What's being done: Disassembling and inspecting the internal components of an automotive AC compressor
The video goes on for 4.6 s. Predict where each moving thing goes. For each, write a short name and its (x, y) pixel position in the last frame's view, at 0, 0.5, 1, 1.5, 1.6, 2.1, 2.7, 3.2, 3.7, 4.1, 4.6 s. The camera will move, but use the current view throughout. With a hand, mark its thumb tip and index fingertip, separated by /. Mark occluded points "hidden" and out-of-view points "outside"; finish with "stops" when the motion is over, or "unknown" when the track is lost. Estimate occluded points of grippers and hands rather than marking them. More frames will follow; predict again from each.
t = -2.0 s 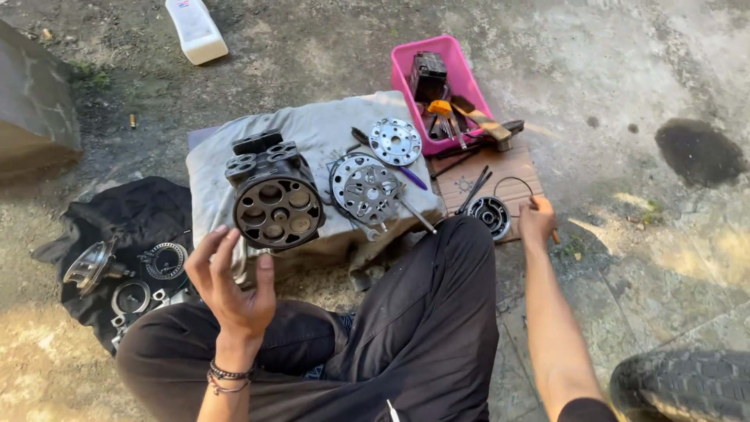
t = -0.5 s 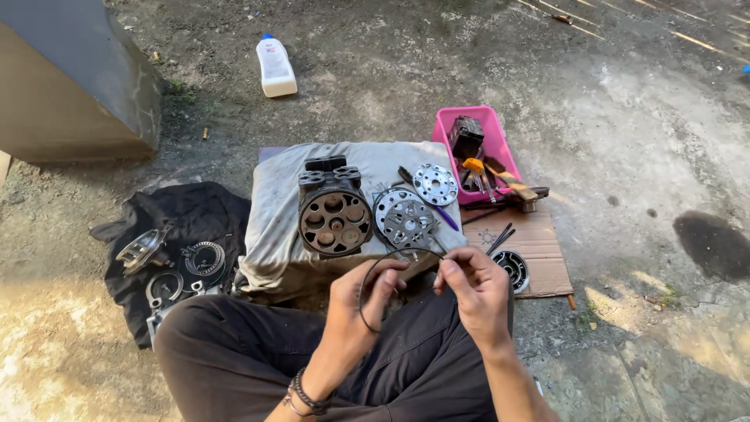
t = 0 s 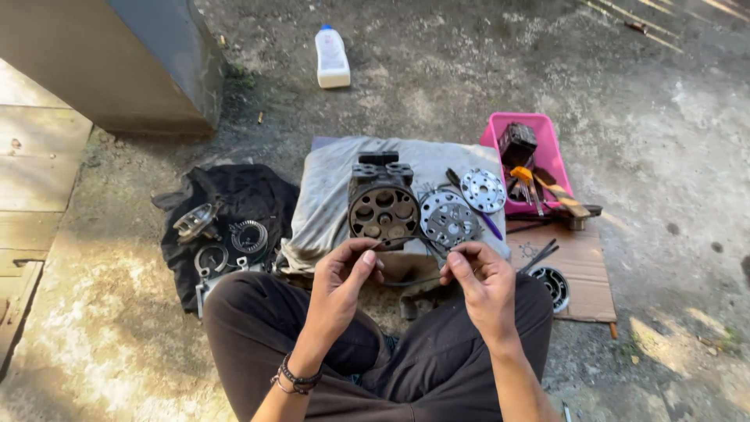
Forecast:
thin black rubber O-ring: (412, 260) (397, 247) (387, 227) (386, 215) (386, 216) (417, 185) (441, 160) (424, 164) stops
left hand: (370, 253)/(381, 247) (360, 237)/(365, 233) (351, 214)/(353, 211) (357, 208)/(355, 201) (355, 207)/(355, 201) (336, 226)/(343, 218) (335, 227)/(342, 220) (337, 233)/(345, 225) (329, 246)/(331, 233) (457, 315)/(469, 314) (458, 293)/(465, 305)
right hand: (452, 256)/(451, 256) (440, 242)/(437, 240) (428, 219)/(426, 217) (419, 207)/(421, 206) (421, 205)/(422, 206) (500, 186)/(497, 189) (454, 160)/(450, 156) (447, 162)/(444, 157) (494, 172)/(499, 201) (502, 286)/(493, 313) (476, 282)/(454, 260)

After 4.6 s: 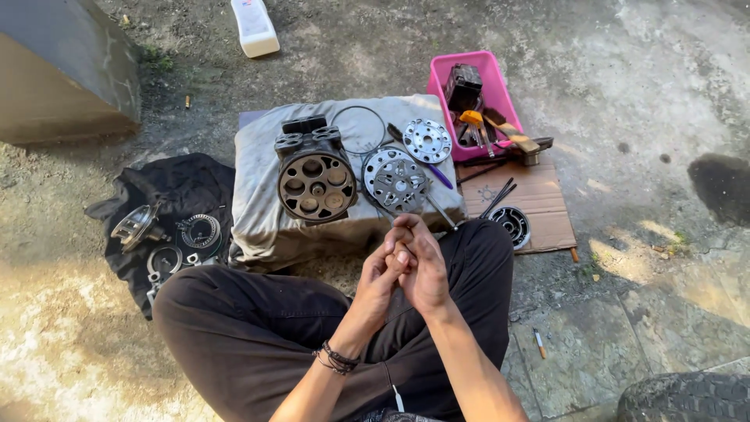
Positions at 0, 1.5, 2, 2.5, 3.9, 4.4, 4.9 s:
thin metal reed valve plate: (398, 184) (398, 184) (401, 187) (401, 189) (379, 278) (371, 289) (297, 257)
left hand: (406, 250)/(416, 260) (411, 264)/(411, 270) (393, 222)/(388, 221) (390, 225)/(380, 209) (341, 281)/(359, 281) (365, 298)/(366, 286) (294, 273)/(297, 258)
right hand: (419, 236)/(397, 217) (406, 251)/(386, 253) (415, 200)/(432, 188) (421, 200)/(428, 186) (413, 253)/(414, 256) (402, 303)/(402, 295) (384, 234)/(426, 240)

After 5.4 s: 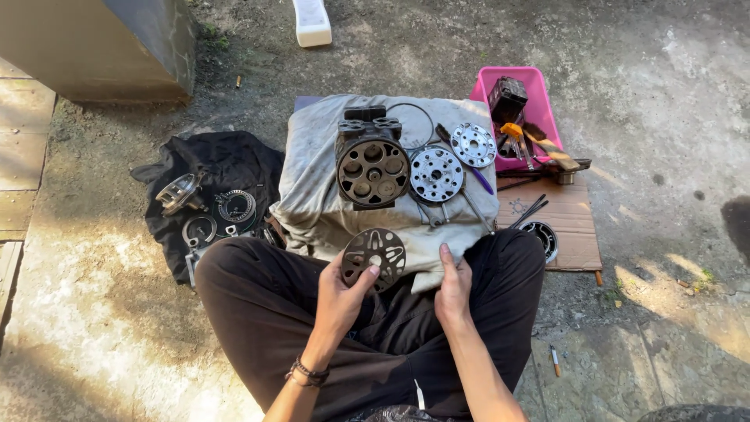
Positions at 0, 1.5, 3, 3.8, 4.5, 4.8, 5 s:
thin metal reed valve plate: (374, 259) hidden (423, 245) hidden hidden (427, 262) (418, 251)
light grey cloth: (396, 211) (408, 202) (399, 203) (396, 201) (408, 201) stops
left hand: (381, 268)/(374, 259) (402, 223)/(410, 211) (403, 235)/(418, 233) (465, 234)/(432, 191) (420, 226)/(422, 199) (424, 225)/(417, 205) (413, 229)/(416, 214)
right hand: (444, 246)/(444, 242) (412, 283)/(398, 246) (437, 237)/(437, 224) (485, 273)/(418, 253) (468, 285)/(416, 237) (425, 256)/(413, 233) (444, 250)/(430, 241)

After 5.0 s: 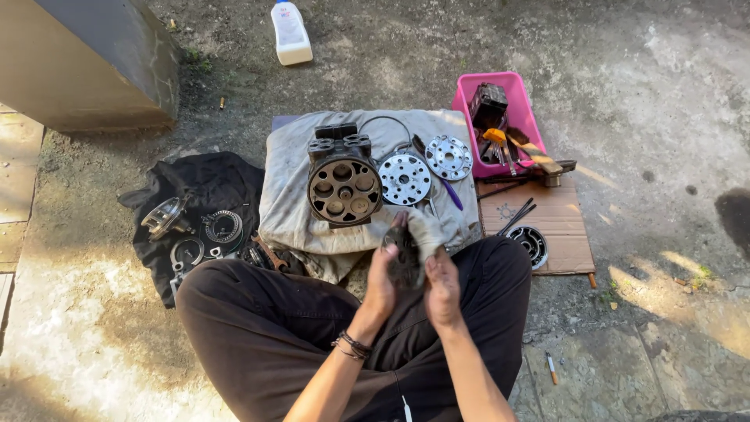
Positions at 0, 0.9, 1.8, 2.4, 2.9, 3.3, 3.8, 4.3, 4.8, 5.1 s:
thin metal reed valve plate: (402, 257) (391, 252) (383, 248) (390, 234) (398, 227) (391, 242) (394, 243) (397, 245) (394, 224) (400, 252)
left hand: (396, 236)/(400, 219) (381, 226)/(405, 227) (365, 220)/(395, 218) (364, 224)/(400, 206) (382, 233)/(411, 222) (382, 220)/(411, 218) (384, 216)/(406, 220) (378, 232)/(393, 209) (379, 230)/(406, 218) (391, 238)/(406, 224)
right hand: (427, 254)/(413, 246) (393, 263)/(386, 239) (384, 275)/(386, 257) (403, 294)/(403, 262) (394, 301)/(391, 265) (387, 259)/(394, 226) (401, 261)/(399, 229) (395, 245)/(406, 227) (400, 301)/(387, 261) (400, 289)/(385, 248)

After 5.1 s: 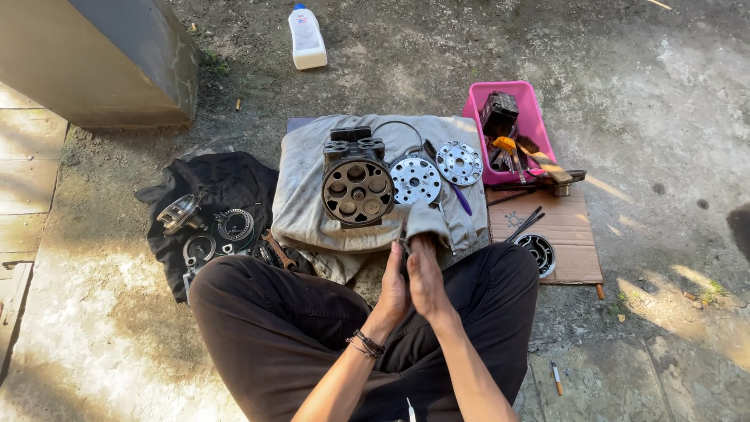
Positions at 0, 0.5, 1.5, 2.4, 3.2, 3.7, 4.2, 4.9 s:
thin metal reed valve plate: (404, 258) (403, 255) hidden (407, 268) (386, 257) (394, 260) (384, 257) (388, 250)
left hand: (396, 244)/(411, 231) (387, 250)/(407, 239) (420, 256)/(405, 224) (393, 253)/(416, 226) (383, 250)/(398, 215) (375, 231)/(404, 218) (373, 234)/(403, 217) (369, 232)/(396, 213)
right hand: (404, 294)/(390, 253) (418, 279)/(405, 250) (413, 277)/(407, 260) (422, 259)/(420, 253) (392, 278)/(401, 279) (395, 259)/(404, 264) (391, 262)/(402, 267) (402, 299)/(393, 289)

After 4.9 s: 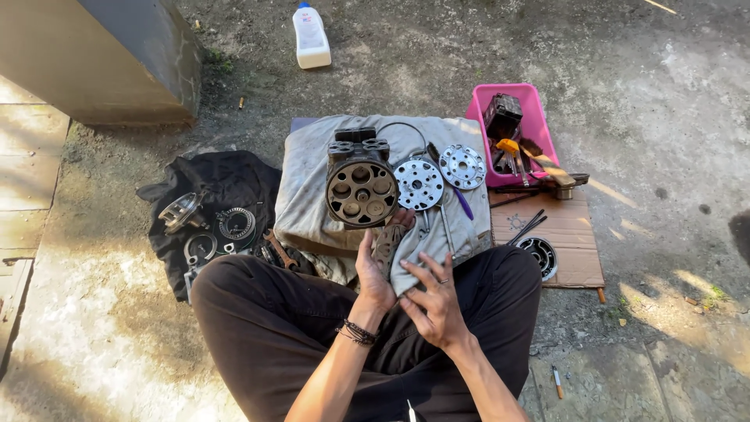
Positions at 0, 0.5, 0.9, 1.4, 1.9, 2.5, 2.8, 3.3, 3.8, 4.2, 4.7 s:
thin metal reed valve plate: (388, 249) (392, 255) (393, 265) (395, 276) (392, 262) (398, 243) (401, 239) (396, 255) (394, 246) (396, 240) (399, 239)
left hand: (369, 231)/(397, 212) (377, 230)/(405, 222) (380, 225)/(405, 212) (373, 227)/(402, 215) (378, 229)/(404, 215) (384, 235)/(405, 217) (387, 234)/(410, 219) (383, 233)/(408, 214) (374, 239)/(402, 215) (373, 225)/(400, 221) (383, 218)/(411, 214)
right hand: (402, 298)/(394, 288) (397, 266)/(394, 235) (390, 283)/(382, 259) (384, 290)/(382, 270) (402, 263)/(401, 257) (390, 270)/(393, 274) (390, 268)/(393, 273) (410, 244)/(409, 247) (403, 278)/(407, 285) (390, 279)/(397, 281) (389, 279)/(394, 283)

